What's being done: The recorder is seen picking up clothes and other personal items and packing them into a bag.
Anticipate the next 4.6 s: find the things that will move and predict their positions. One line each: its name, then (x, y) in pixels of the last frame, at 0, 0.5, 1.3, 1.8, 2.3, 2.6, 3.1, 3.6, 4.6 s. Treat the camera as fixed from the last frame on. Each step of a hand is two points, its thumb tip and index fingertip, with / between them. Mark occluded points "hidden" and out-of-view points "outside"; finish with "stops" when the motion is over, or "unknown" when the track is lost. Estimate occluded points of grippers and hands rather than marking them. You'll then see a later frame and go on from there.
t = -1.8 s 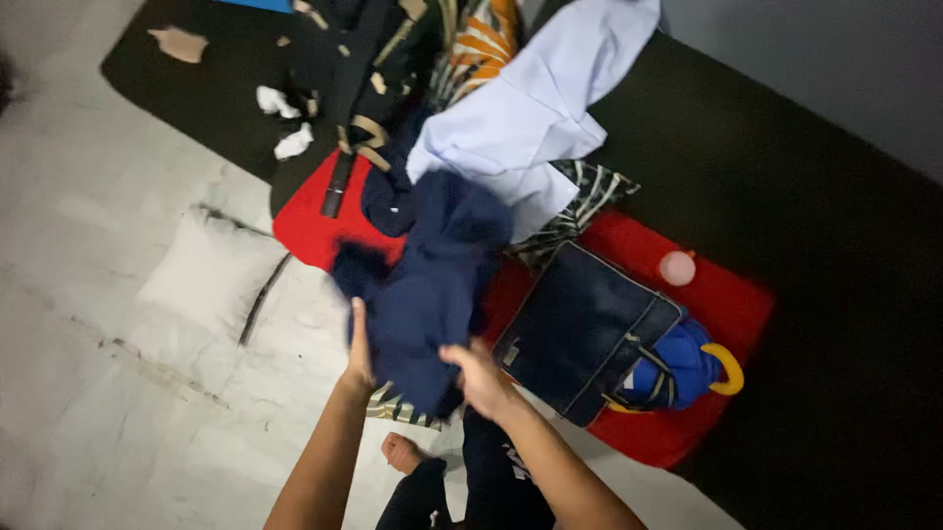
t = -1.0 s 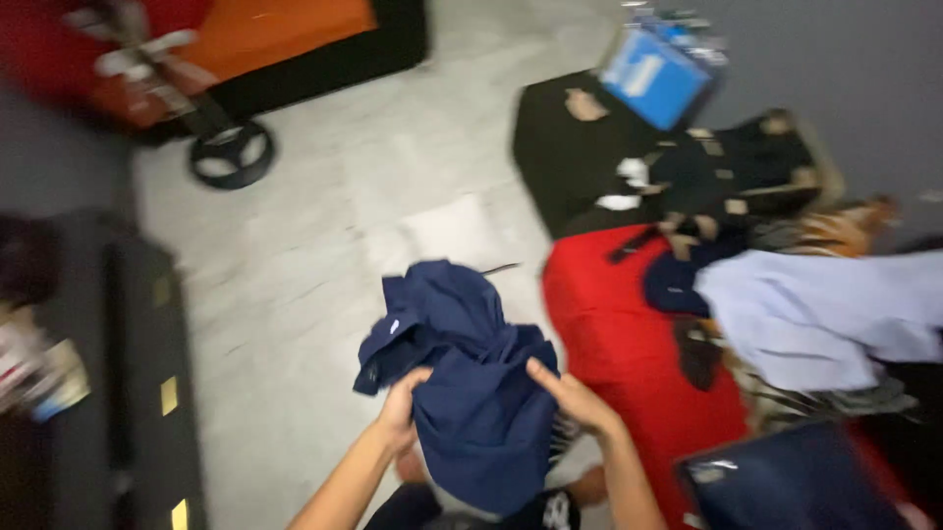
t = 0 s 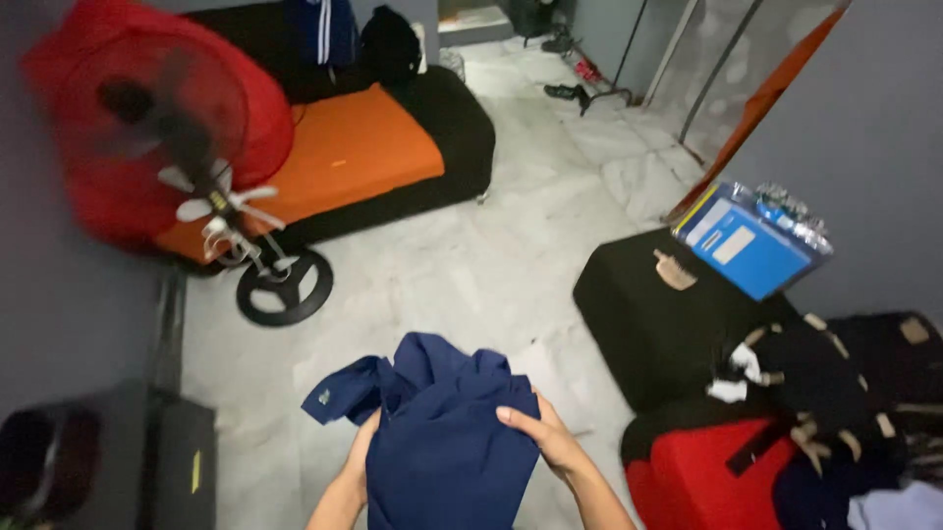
navy blue garment: (439, 430) (427, 255) (501, 83) (527, 22) outside outside outside outside outside
left hand: (386, 405)/(417, 411) (385, 234)/(410, 245) (480, 58)/(495, 77) (492, 24)/(506, 39) outside outside outside outside outside
right hand: (502, 409)/(500, 391) (471, 215)/(472, 223) (542, 64)/(539, 83) outside/(554, 1) outside outside outside outside outside

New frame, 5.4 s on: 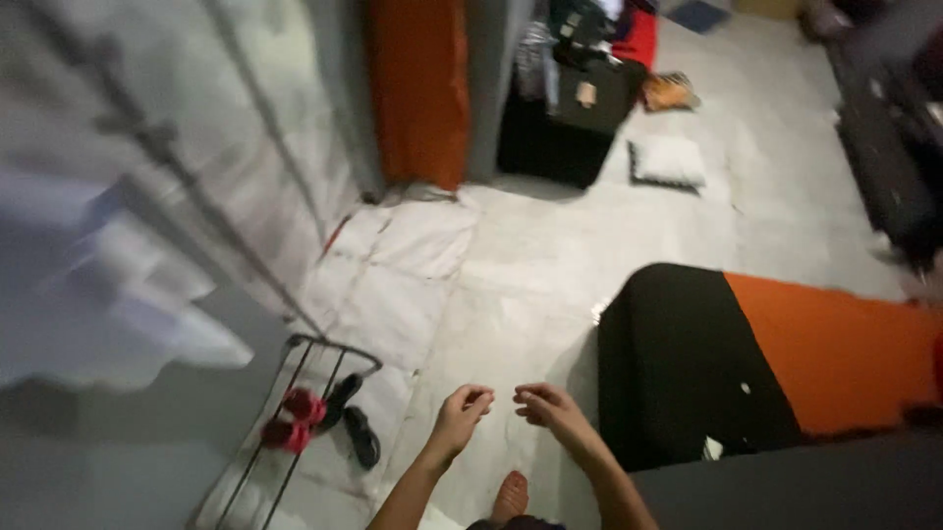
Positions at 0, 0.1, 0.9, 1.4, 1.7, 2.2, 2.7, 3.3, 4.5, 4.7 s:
left hand: (488, 396)/(491, 396) (525, 371)/(527, 372) (610, 164)/(610, 167) (651, 88)/(651, 92) (674, 55)/(673, 59) (697, 15)/(696, 19) outside outside (601, 1)/(600, 11) (598, 12)/(596, 23)
right hand: (528, 390)/(520, 389) (554, 367)/(544, 368) (650, 160)/(639, 165) (689, 84)/(680, 90) (706, 40)/(697, 46) outside/(715, 4) outside outside (601, 6)/(596, 4) outside

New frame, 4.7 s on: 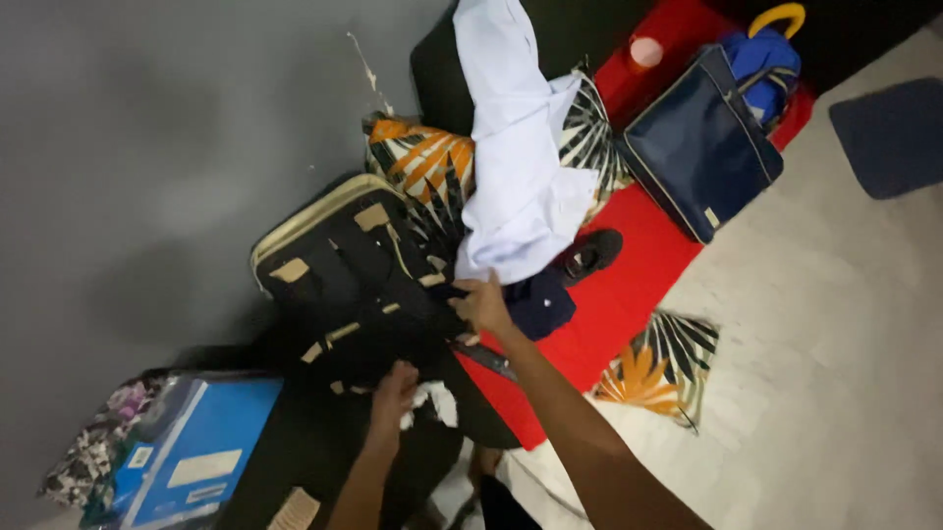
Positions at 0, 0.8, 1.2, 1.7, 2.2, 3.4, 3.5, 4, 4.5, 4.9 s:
white shirt: (519, 155) (394, 517) outside outside outside outside outside outside outside outside
left hand: (407, 367)/(413, 371) (331, 523)/(366, 499) outside outside outside outside outside outside outside outside
right hand: (454, 302)/(456, 281) outside outside outside outside outside outside outside outside outside

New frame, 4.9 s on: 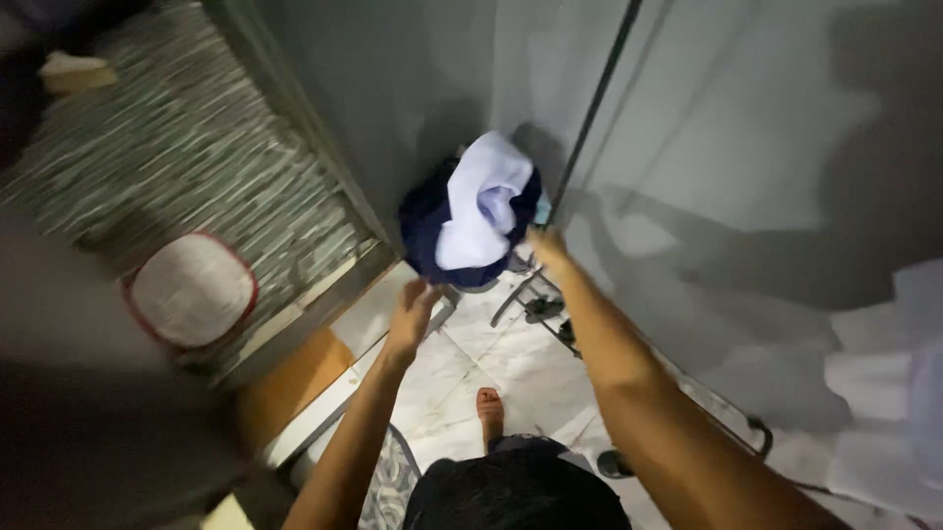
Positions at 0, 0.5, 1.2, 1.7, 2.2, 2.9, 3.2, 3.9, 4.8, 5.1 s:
left hand: (436, 288)/(423, 274) (526, 393)/(531, 392) outside outside outside outside outside outside outside outside
right hand: (526, 227)/(530, 239) (570, 418)/(566, 415) outside outside outside outside outside outside outside outside

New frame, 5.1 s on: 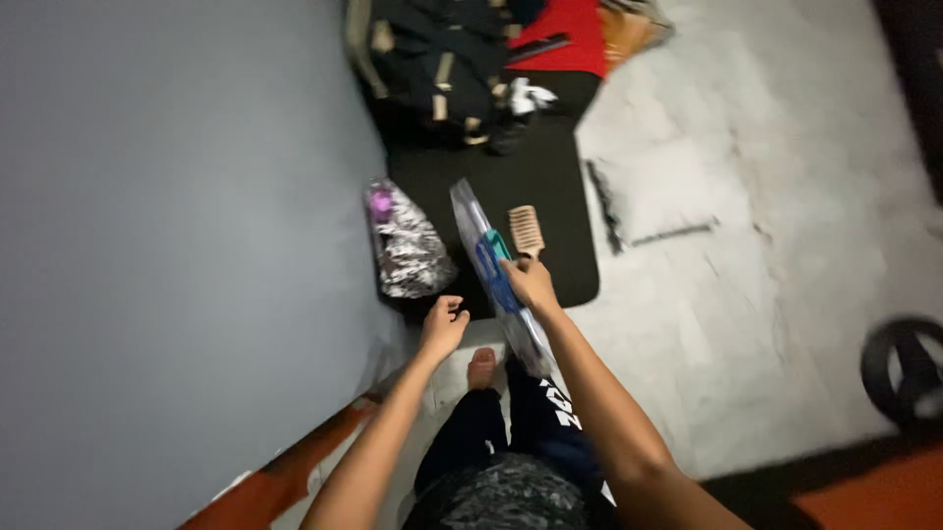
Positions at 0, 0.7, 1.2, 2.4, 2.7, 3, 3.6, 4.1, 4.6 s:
clear plastic envelope with notebooks: (498, 277) (645, 501) outside outside outside outside outside stops
left hand: (468, 314)/(458, 303) (731, 512)/(706, 523) outside outside outside outside outside outside/(741, 523) (685, 353)/(682, 345)
right hand: (502, 263)/(509, 278) outside outside outside outside outside outside outside (739, 370)/(729, 357)

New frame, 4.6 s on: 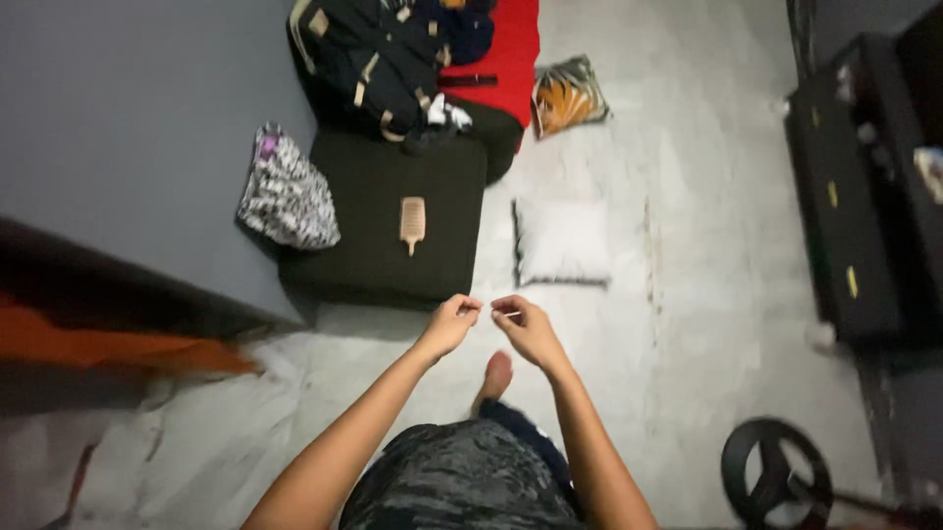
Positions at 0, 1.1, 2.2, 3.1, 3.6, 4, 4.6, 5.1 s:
black backpack with tan trim: (368, 62) (368, 62) outside (526, 144) (637, 325) (769, 468) outside outside
left hand: (476, 310)/(480, 307) (402, 89)/(400, 85) (352, 55)/(347, 69) (462, 159)/(466, 174) (644, 291)/(626, 303) (749, 426)/(726, 428) outside outside
right hand: (495, 314)/(496, 306) (408, 72)/(404, 71) outside (655, 81)/(655, 115) (721, 383)/(709, 404) outside outside outside

